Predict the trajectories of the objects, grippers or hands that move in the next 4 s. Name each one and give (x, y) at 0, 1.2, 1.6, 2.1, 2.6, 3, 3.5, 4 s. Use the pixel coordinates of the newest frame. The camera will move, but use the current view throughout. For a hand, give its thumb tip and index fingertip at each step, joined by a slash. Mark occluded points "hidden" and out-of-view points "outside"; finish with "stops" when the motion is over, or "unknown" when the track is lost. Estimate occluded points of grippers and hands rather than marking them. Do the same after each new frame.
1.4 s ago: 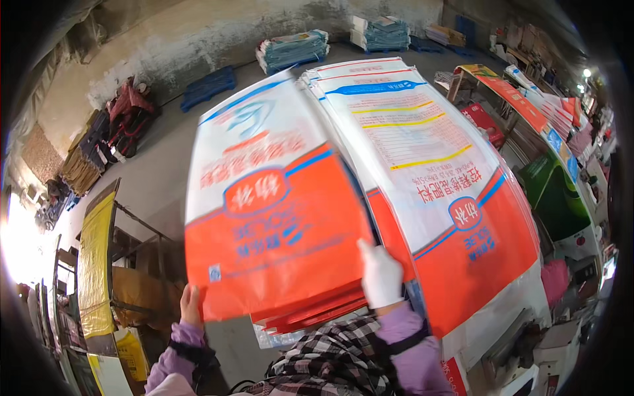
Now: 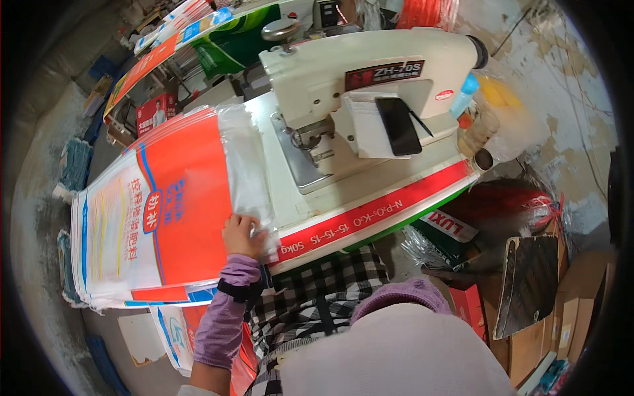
red and white woven fertilizer bag: (151, 213) (153, 210) (152, 211) (156, 212) (155, 236) (154, 252) (155, 269) (153, 242)
left hand: (263, 233)/(257, 227) (221, 223)/(222, 220) (232, 232)/(228, 222) (216, 243)/(225, 248) (205, 315)/(196, 327) (197, 348)/(194, 346) (209, 357)/(206, 360) (123, 154)/(125, 142)

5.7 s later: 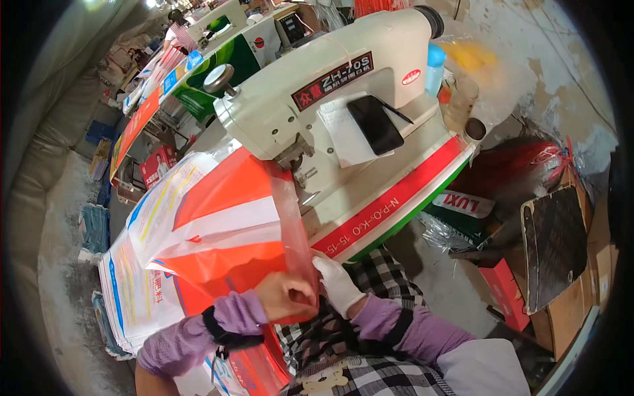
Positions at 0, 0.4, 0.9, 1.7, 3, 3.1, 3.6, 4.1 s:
red and white woven fertilizer bag: (216, 233) (211, 231) (222, 239) (233, 225) (199, 231) (218, 199) (217, 207) (185, 217)
left hand: (307, 293)/(311, 268) (311, 291)/(307, 274) (324, 332)/(315, 315) (348, 315)/(336, 310) (312, 293)/(325, 291) (250, 267)/(272, 261) (159, 189)/(171, 156) (69, 277)/(65, 270)
right hand: (310, 264)/(304, 255) (303, 277)/(301, 261) (328, 292)/(324, 274) (303, 212)/(299, 187) (326, 266)/(330, 222) (321, 268)/(322, 220) (312, 228)/(314, 224) (268, 285)/(262, 274)

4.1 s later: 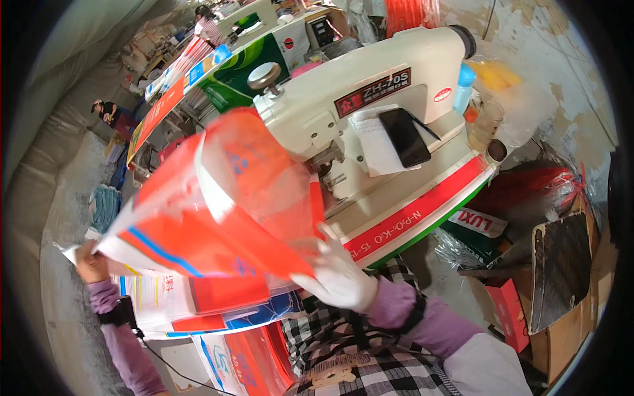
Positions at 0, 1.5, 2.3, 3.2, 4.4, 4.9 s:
red and white woven fertilizer bag: (203, 213) (198, 214) (150, 282) outside (200, 361) (200, 361)
red and white woven fertilizer bag: (188, 293) (188, 293) (188, 293) (188, 293) (156, 253) (155, 254)
left hand: (74, 263)/(70, 256) (174, 299)/(178, 283) (227, 363)/(232, 352) outside (267, 261)/(264, 258) (228, 270)/(229, 266)
right hand: (288, 287)/(282, 276) (328, 276)/(333, 269) (246, 234)/(242, 211) (279, 328)/(270, 329) (296, 221)/(292, 218) (284, 257)/(290, 256)

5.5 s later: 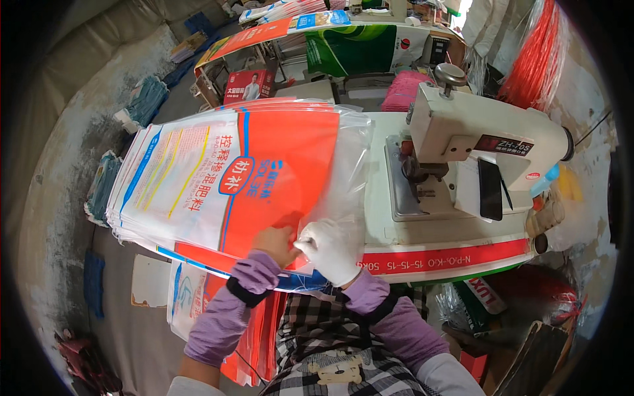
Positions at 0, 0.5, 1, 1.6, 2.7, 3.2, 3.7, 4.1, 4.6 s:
red and white woven fertilizer bag: (234, 175) (228, 181) (210, 224) (212, 227) (315, 208) (337, 204) (320, 188) (342, 194) (361, 207)
left hand: (298, 248)/(289, 237) (295, 237)/(291, 251) (228, 340)/(229, 336) (229, 341)/(225, 343) (371, 159)/(383, 162) (387, 178)/(392, 168) (344, 293)/(347, 295) (398, 278)/(409, 275) (367, 345)/(385, 327)
right hand: (299, 242)/(306, 241) (294, 267)/(283, 258) (321, 220)/(311, 221) (350, 216)/(347, 210) (417, 298)/(418, 283) (402, 293)/(404, 275) (365, 243)/(356, 234) (389, 269)/(394, 244) (394, 293)/(399, 270)

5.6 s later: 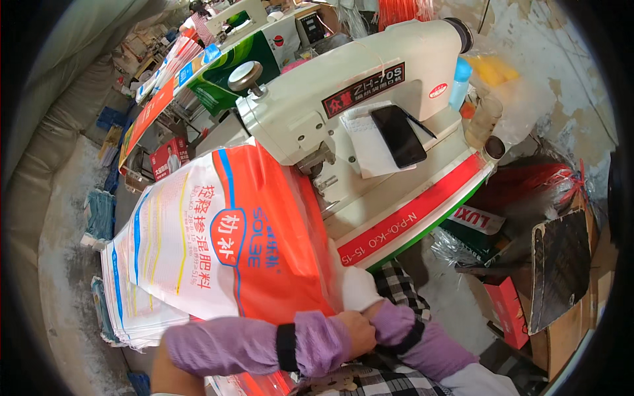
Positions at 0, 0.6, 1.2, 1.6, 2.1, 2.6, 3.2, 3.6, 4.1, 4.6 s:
red and white woven fertilizer bag: (228, 238) (255, 225) (224, 252) (201, 216) (181, 251) (179, 290) (152, 323) outside (221, 379) (202, 358)
left hand: (359, 348)/(353, 342) (252, 226)/(256, 195) (176, 348)/(160, 339) (190, 302)/(192, 293) (162, 329)/(166, 330) (271, 354)/(282, 350) (245, 377)/(249, 372) outside outside (248, 380)/(242, 379)
right hand: (342, 273)/(345, 235) (333, 235)/(337, 236) (355, 292)/(356, 288) (306, 273)/(309, 269) (269, 256)/(259, 233) (287, 219)/(277, 203) (243, 254)/(228, 251) (252, 348)/(240, 351) (274, 317)/(271, 317) (298, 344)/(282, 341)

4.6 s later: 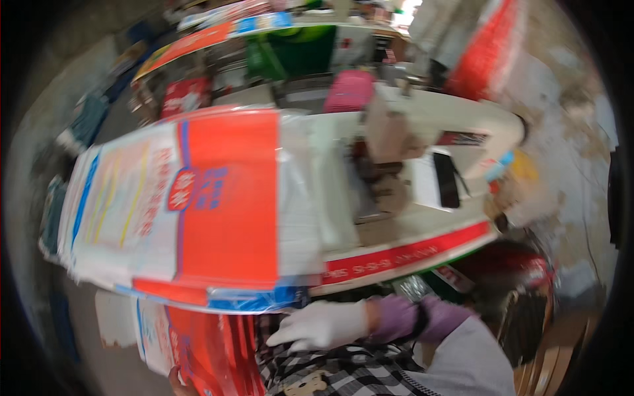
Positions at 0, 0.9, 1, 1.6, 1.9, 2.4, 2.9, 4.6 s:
red and white woven fertilizer bag: (180, 190) (153, 197) (154, 196) (149, 199) (155, 195) (161, 197) (159, 197) (158, 224)
left hand: (183, 372)/(176, 370) (253, 247)/(253, 245) (256, 248)/(256, 245) (238, 240)/(239, 238) (238, 246)/(239, 246) (241, 258)/(225, 246) (221, 264)/(220, 269) (139, 128)/(144, 120)
right hand: (297, 347)/(276, 342) (280, 225)/(277, 221) (274, 230)/(273, 227) (260, 241)/(262, 246) (273, 249)/(278, 231) (240, 255)/(239, 249) (236, 279)/(221, 273) (262, 276)/(252, 259)

